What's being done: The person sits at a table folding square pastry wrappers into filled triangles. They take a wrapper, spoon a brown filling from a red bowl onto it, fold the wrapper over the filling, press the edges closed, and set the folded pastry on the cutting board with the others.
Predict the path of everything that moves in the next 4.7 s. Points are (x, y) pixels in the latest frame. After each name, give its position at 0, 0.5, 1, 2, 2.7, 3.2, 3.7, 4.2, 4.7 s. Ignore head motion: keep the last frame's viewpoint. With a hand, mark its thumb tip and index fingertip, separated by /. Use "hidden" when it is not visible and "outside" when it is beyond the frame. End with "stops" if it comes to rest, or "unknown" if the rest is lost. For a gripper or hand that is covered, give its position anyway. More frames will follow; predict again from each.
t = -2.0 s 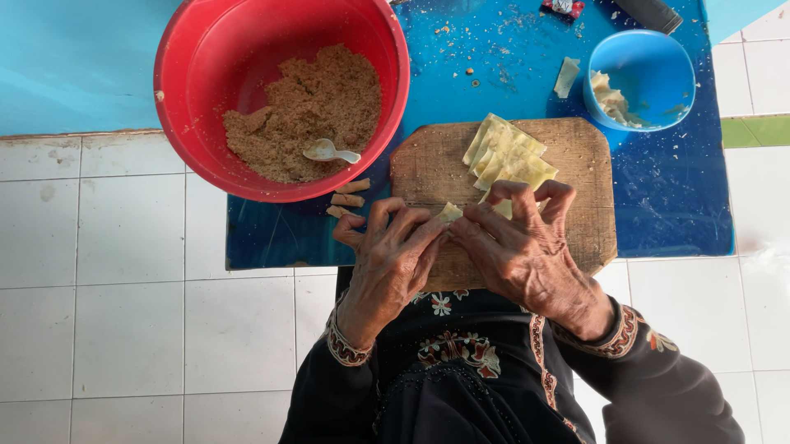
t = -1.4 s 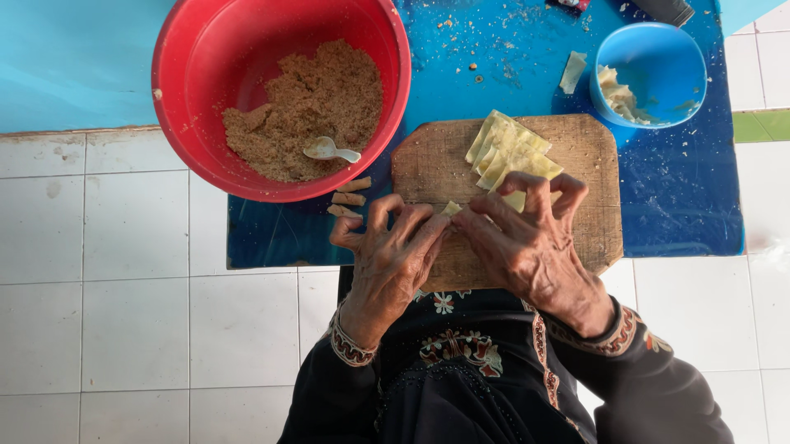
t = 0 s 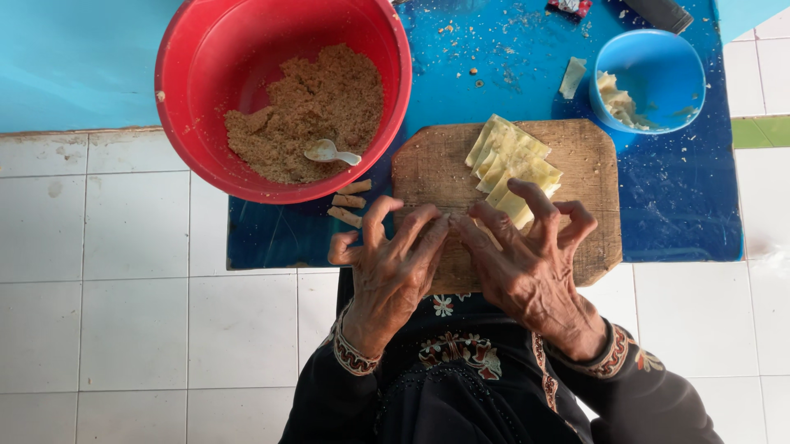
small filled pastry roll: (447, 217) (441, 205) (455, 196) (446, 192) (447, 207) (464, 240) (461, 206) (470, 211) (482, 220)
left hand: (441, 238)/(442, 218) (420, 233)/(429, 190) (437, 209)/(442, 182) (439, 205)/(441, 180) (449, 217)/(440, 190) (447, 247)/(443, 227) (449, 213)/(434, 186) (456, 218)/(441, 191) (465, 225)/(444, 195)
right hand: (476, 239)/(464, 216) (435, 232)/(451, 177) (465, 214)/(462, 177) (458, 203)/(453, 190) (452, 222)/(465, 197) (521, 253)/(540, 236) (612, 134)/(626, 112) (618, 133)/(640, 122) (496, 244)/(509, 211)

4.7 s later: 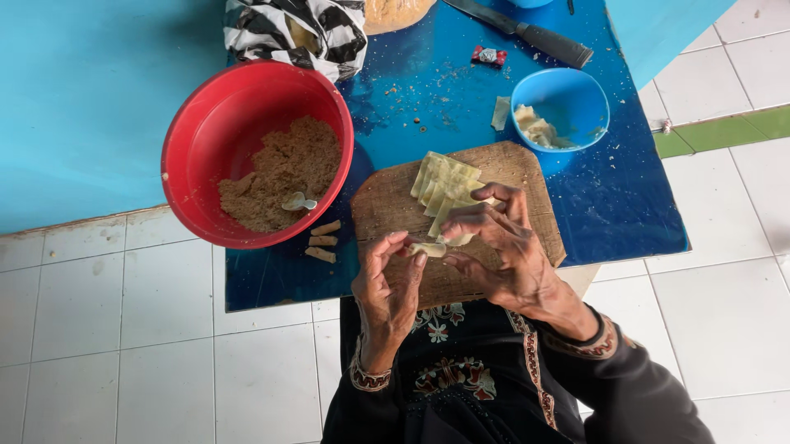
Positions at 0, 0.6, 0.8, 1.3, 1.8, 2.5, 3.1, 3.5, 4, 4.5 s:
small filled pastry roll: (427, 249) (420, 250) (418, 250) (421, 248) (419, 254) (425, 251) (299, 246) stops
pastry wrapper: (457, 216) (457, 216) (457, 216) (457, 216) (457, 216) (457, 216) (457, 216) (453, 222) (450, 216) (443, 194)
left hand: (423, 256)/(400, 232) (420, 258)/(404, 236) (422, 258)/(404, 237) (419, 259)/(404, 238) (420, 261)/(407, 238) (419, 262)/(408, 246) (289, 248)/(273, 245) (392, 264)/(390, 256) (441, 260)/(437, 229) (426, 258)/(403, 222)
right hand: (445, 269)/(446, 239) (441, 263)/(438, 244) (438, 263)/(431, 239) (435, 261)/(435, 244) (429, 266)/(424, 248) (447, 273)/(434, 267) (476, 253)/(471, 227) (466, 254)/(461, 232) (470, 209)/(473, 197) (463, 206)/(453, 188)

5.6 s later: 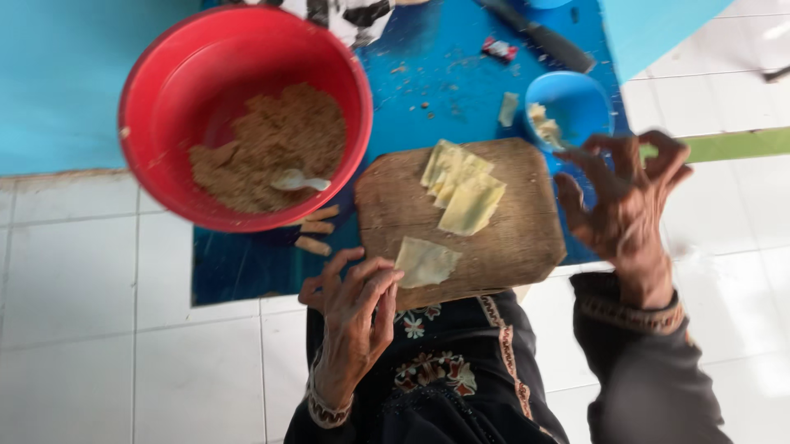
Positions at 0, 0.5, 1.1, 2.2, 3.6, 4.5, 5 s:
pastry wrapper: (426, 261) (425, 263) (428, 265) (422, 263) (429, 269) (424, 252) (414, 239)
small white plastic spoon: (299, 181) (299, 181) (299, 181) (299, 181) (299, 181) (299, 181) (277, 137)
left hand: (397, 286)/(396, 272) (409, 290)/(402, 266) (415, 293)/(407, 273) (416, 297)/(409, 280) (418, 302)/(417, 280) (412, 287)/(406, 264) (404, 277)/(401, 254)
right hand: (556, 179)/(563, 164) (548, 172)/(559, 158) (505, 232)/(504, 214) (430, 288)/(414, 257) (457, 244)/(439, 234) (409, 200)/(378, 181) (291, 115)/(287, 110)

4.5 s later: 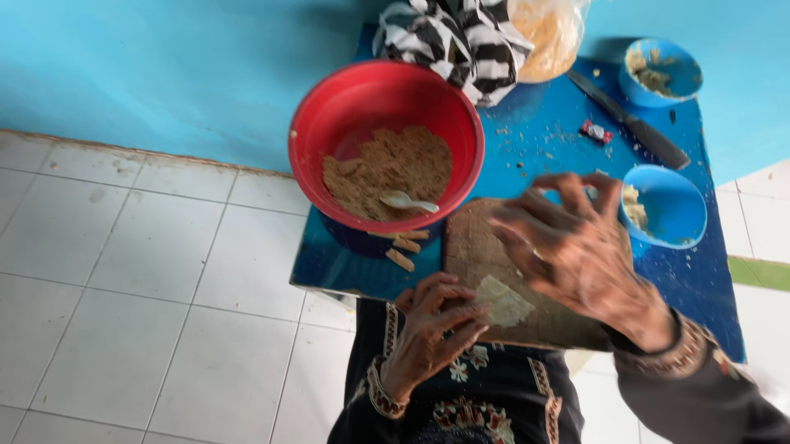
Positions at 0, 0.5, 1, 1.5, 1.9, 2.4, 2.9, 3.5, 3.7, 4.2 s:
pastry wrapper: (502, 302) (493, 288) (492, 288) (493, 290) (496, 289) (501, 302) (495, 309) stops
small white plastic spoon: (407, 202) (398, 168) (392, 168) (401, 176) (412, 169) (476, 199) (527, 297) (510, 309) (512, 309) (511, 315)
left hand: (484, 333)/(484, 308) (476, 322)/(478, 298) (479, 322)/(480, 297) (478, 323)/(480, 298) (477, 322)/(479, 297) (481, 328)/(481, 302) (488, 350)/(478, 323) (467, 329)/(462, 309) (468, 325)/(464, 309) (463, 317)/(460, 312)
right hand: (511, 248)/(489, 224) (419, 153)/(415, 149) (407, 160)/(408, 156) (403, 168)/(416, 169) (441, 153)/(436, 160) (526, 191)/(513, 187) (573, 300)/(563, 289) (558, 337)/(545, 310) (558, 337)/(548, 309) (558, 347)/(546, 321)

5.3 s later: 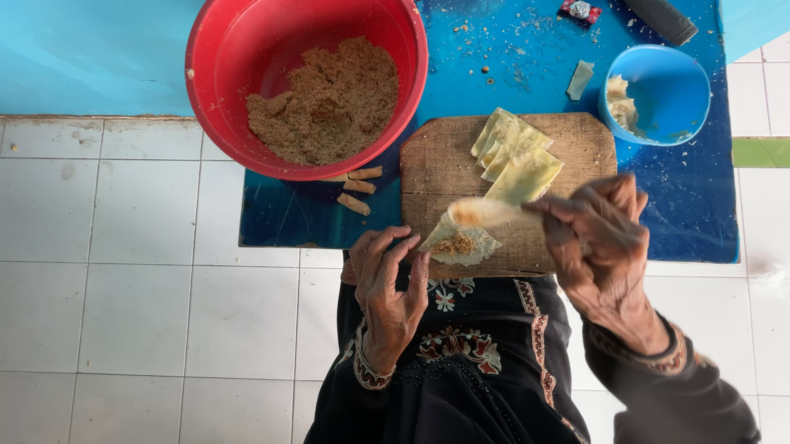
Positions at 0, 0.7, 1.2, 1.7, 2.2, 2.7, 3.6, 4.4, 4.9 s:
small white plastic spoon: (486, 212) (357, 133) stops
left hand: (427, 255)/(414, 242) (432, 250)/(426, 241) (440, 254)/(427, 236) (440, 257)/(428, 240) (444, 257)/(431, 242) (445, 257)/(435, 246) (447, 262)/(446, 246) (444, 256)/(445, 241) (443, 255)/(444, 240)
right hand: (539, 210)/(528, 203) (495, 231)/(493, 208) (495, 249)/(501, 229) (487, 250)/(496, 237) (492, 252)/(500, 238) (492, 253)/(496, 242) (477, 261)/(476, 241) (466, 271)/(460, 240) (469, 249)/(457, 230)

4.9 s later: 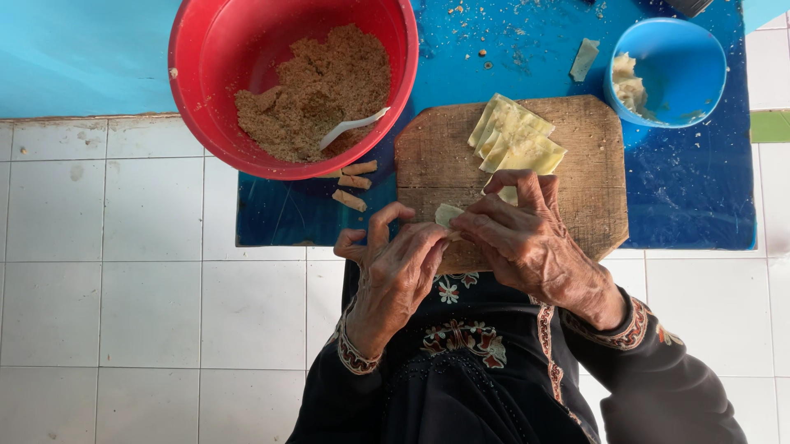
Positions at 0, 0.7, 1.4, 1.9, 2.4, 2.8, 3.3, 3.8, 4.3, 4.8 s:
pastry wrapper: (449, 220) (447, 219) (444, 213) (442, 212) (443, 212) (446, 211) (437, 197) (450, 179) (377, 172) (374, 169)
pastry wrapper: (527, 163) (527, 163) (527, 163) (527, 163) (527, 163) (527, 163) (527, 163) (527, 163) (524, 159) (525, 129)
left hand: (443, 247)/(443, 232) (449, 247)/(450, 232) (444, 242)/(444, 225) (440, 238)/(438, 215) (437, 234)/(434, 212) (432, 230)/(436, 206) (425, 225)/(415, 185) (436, 195)/(437, 165) (369, 190)/(353, 163) (505, 204)/(495, 164)
right hand: (469, 241)/(456, 221) (462, 235)/(458, 224) (458, 236)/(454, 214) (459, 238)/(454, 217) (457, 229)/(454, 211) (461, 224)/(455, 204) (455, 226)/(451, 188) (477, 200)/(472, 155) (520, 196)/(528, 178) (545, 139)/(544, 126)

